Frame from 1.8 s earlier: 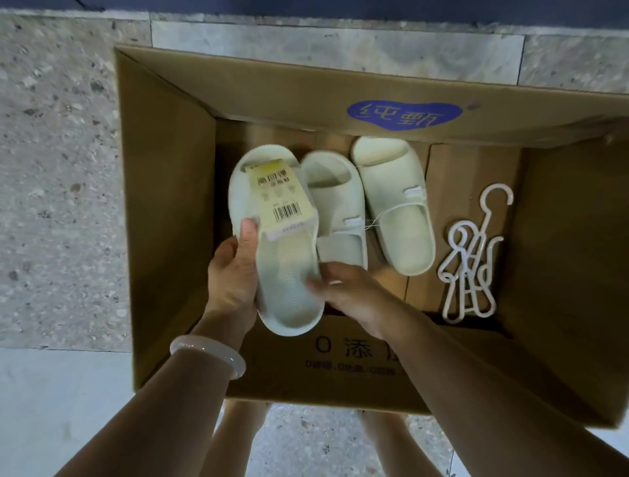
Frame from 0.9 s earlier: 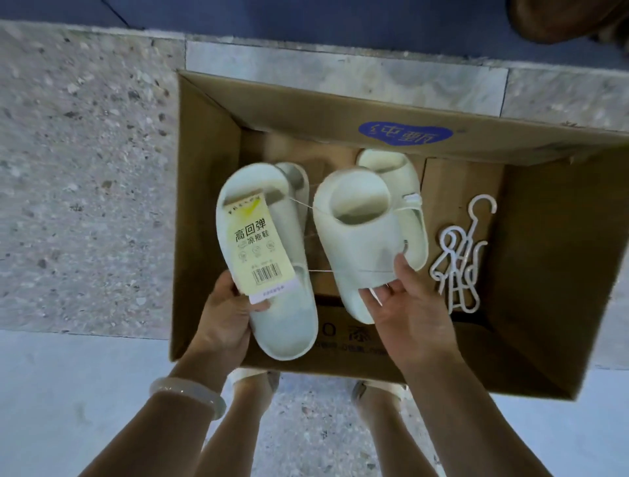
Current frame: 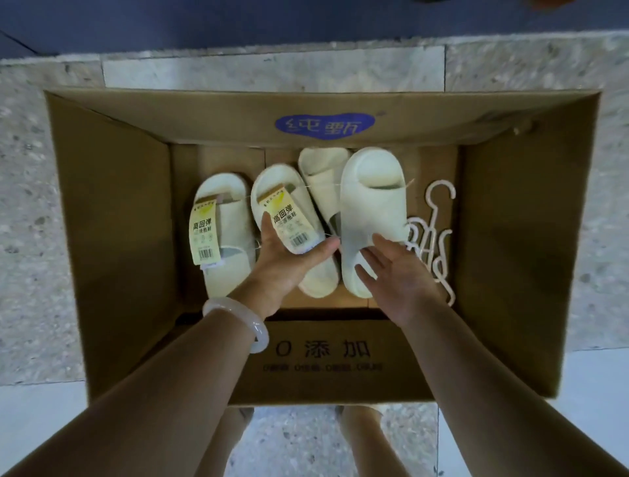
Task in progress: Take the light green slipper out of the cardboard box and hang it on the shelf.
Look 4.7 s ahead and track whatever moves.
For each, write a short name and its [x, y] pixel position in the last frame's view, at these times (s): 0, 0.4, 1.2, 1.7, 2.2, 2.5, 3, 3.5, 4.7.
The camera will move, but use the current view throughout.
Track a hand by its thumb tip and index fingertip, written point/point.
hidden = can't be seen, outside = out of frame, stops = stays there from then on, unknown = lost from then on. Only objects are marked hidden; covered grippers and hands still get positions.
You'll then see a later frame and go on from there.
pair of light green slippers: [336, 224] [336, 222] [336, 227] [334, 240] [339, 233] [341, 237] [350, 228] [348, 278] hidden
white plastic slipper hanger: [417, 246] [417, 264] [411, 273] [344, 279] [341, 234] [348, 242] [349, 253] [340, 323] hidden
left hand: [348, 245]/[291, 201] [323, 232]/[277, 214] [313, 197]/[287, 185] [312, 201]/[292, 219] [337, 179]/[315, 170] [356, 207]/[322, 232] [362, 232]/[317, 242] [370, 234]/[280, 257] unknown
right hand: [372, 239]/[367, 238] [425, 268]/[431, 259] [406, 271]/[410, 274] [340, 265]/[336, 266] [340, 216]/[360, 206] [388, 174]/[388, 182] [375, 164]/[385, 173] [433, 148]/[512, 183] unknown

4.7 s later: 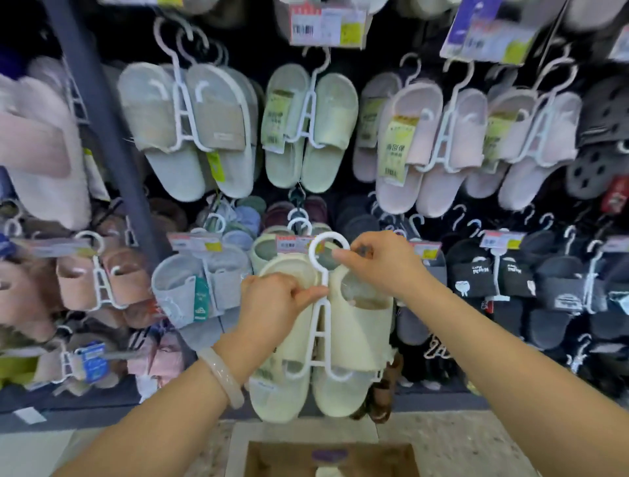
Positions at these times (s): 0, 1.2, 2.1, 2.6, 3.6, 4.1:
pair of light green slippers: [322, 334] [344, 248] [321, 127] [319, 134] [311, 117] [321, 179]
white plastic slipper hanger: [320, 320] [346, 222] [322, 109] [317, 116] [315, 107] hidden
left hand: [326, 285]/[289, 306] [328, 159]/[330, 170] [321, 49]/[327, 50] [309, 63]/[308, 79] [324, 181]/[317, 128] [343, 349]/[336, 301]
right hand: [332, 249]/[348, 262] [351, 135]/[367, 156] [353, 52]/[346, 33] [343, 71]/[345, 73] [326, 174]/[341, 128] [348, 327]/[345, 293]

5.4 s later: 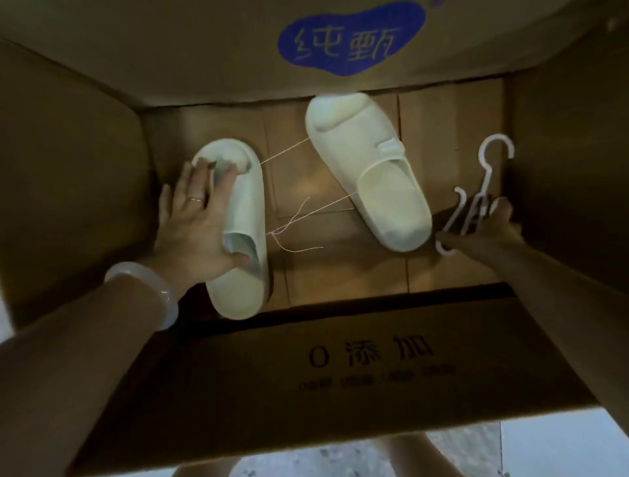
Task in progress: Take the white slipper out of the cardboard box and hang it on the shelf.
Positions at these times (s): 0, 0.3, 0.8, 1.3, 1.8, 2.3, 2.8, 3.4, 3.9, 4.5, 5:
pair of pale greenish-white slippers: [300, 202] [309, 203] [327, 195] [327, 196] [327, 196] [327, 198] [328, 190] [333, 200] hidden hidden hidden
white plastic slipper hanger: [479, 205] [460, 213] [420, 191] [331, 186] [353, 228] [339, 202] [325, 181] [331, 200] hidden hidden hidden
left hand: [254, 255]/[231, 159] [290, 235]/[263, 159] [322, 190]/[298, 133] [325, 242]/[287, 149] [317, 239]/[282, 145] [326, 240]/[289, 145] [285, 113]/[296, 126] [297, 116]/[297, 137] unknown
right hand: [435, 235]/[499, 198] [431, 239]/[478, 226] [434, 202]/[430, 219] [343, 186]/[343, 201] [365, 229]/[362, 240] [352, 208]/[353, 225] [337, 187]/[355, 204] [371, 204]/[347, 127] unknown

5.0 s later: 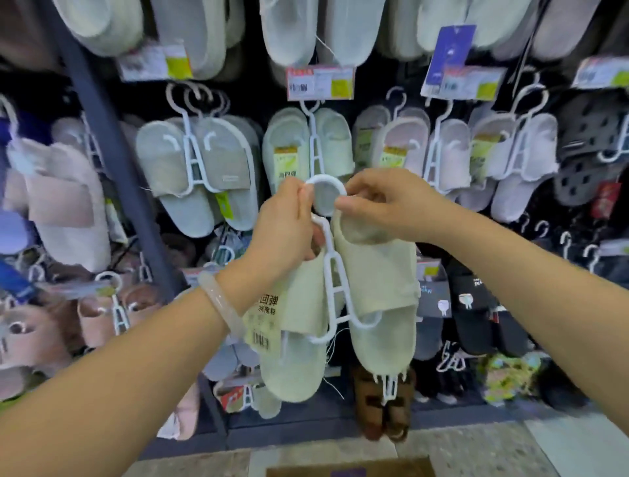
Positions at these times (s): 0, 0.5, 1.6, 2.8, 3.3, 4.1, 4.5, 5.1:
pair of pale greenish-white slippers: [336, 293] [332, 249] [326, 291] [315, 183] [319, 182] [309, 172] [316, 172] [311, 173]
white plastic slipper hanger: [335, 270] [329, 219] [325, 256] [309, 159] [316, 161] [315, 155] stops
pair of pale slippers with beige straps: [199, 172] [199, 172] [199, 172] [199, 172] [199, 172] [199, 172] [205, 183] [212, 190]
left hand: [311, 180]/[312, 202] [311, 182]/[312, 159] [310, 177]/[303, 199] [298, 108]/[297, 119] [313, 138]/[286, 107] [289, 189]/[261, 148] [239, 182]/[198, 129] [198, 130]/[158, 88]
right hand: [331, 201]/[339, 199] [327, 117]/[342, 134] [335, 174]/[339, 186] [332, 109]/[324, 107] [319, 139]/[338, 108] [297, 186]/[312, 143] [243, 195]/[253, 147] [197, 144]/[219, 115]

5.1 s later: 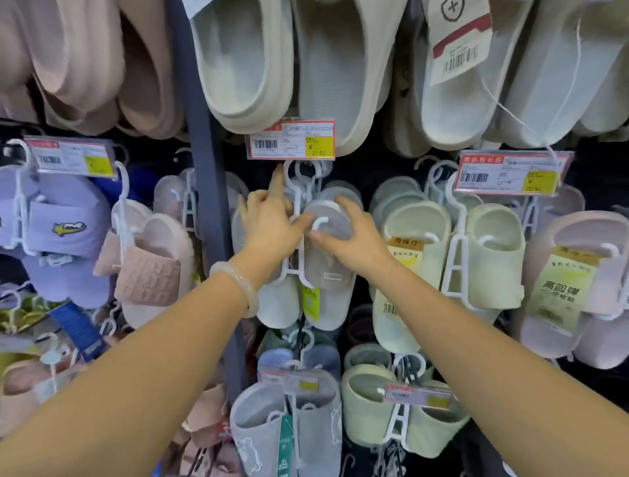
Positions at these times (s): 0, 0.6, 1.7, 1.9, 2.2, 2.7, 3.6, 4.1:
pair of pale slippers with beige straps: [297, 258] [312, 256] stops
pair of pink slippers: [585, 285] [585, 285] [611, 271] [615, 273] [615, 281] outside stops
left hand: [310, 209]/[276, 160] [399, 256]/[382, 216] [584, 289]/[598, 300] [587, 289]/[611, 298] [609, 295]/[610, 302] outside outside outside
right hand: [309, 227]/[335, 191] [420, 288]/[421, 268] outside/[625, 303] outside/[604, 306] outside/[613, 310] outside outside outside

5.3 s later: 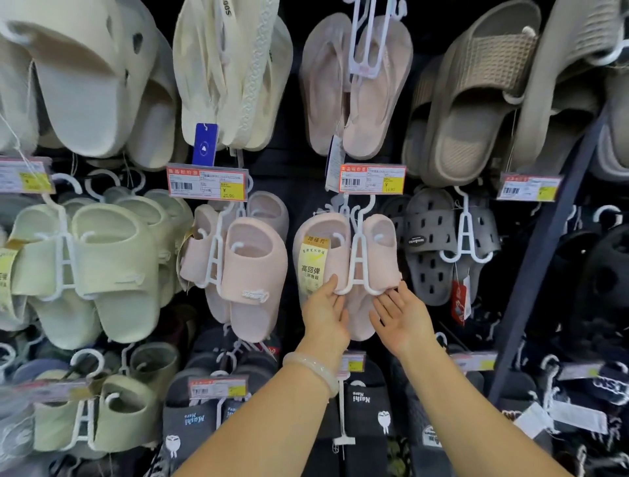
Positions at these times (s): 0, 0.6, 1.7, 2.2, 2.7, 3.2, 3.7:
pair of pink slippers: [349, 266] [355, 261] [362, 267] [361, 262] [364, 263] [355, 261] [358, 258]
left hand: [342, 277]/[342, 275] [270, 272]/[249, 276] [263, 293]/[263, 297] [268, 290]/[267, 286] [268, 284]/[272, 285] [256, 287]/[262, 287] [259, 289]/[263, 288]
right hand: [396, 277]/[378, 285] [336, 279]/[346, 284] [310, 274]/[312, 280] [314, 275]/[316, 283] [325, 275]/[329, 282] [354, 269]/[352, 281] [356, 269]/[355, 281]

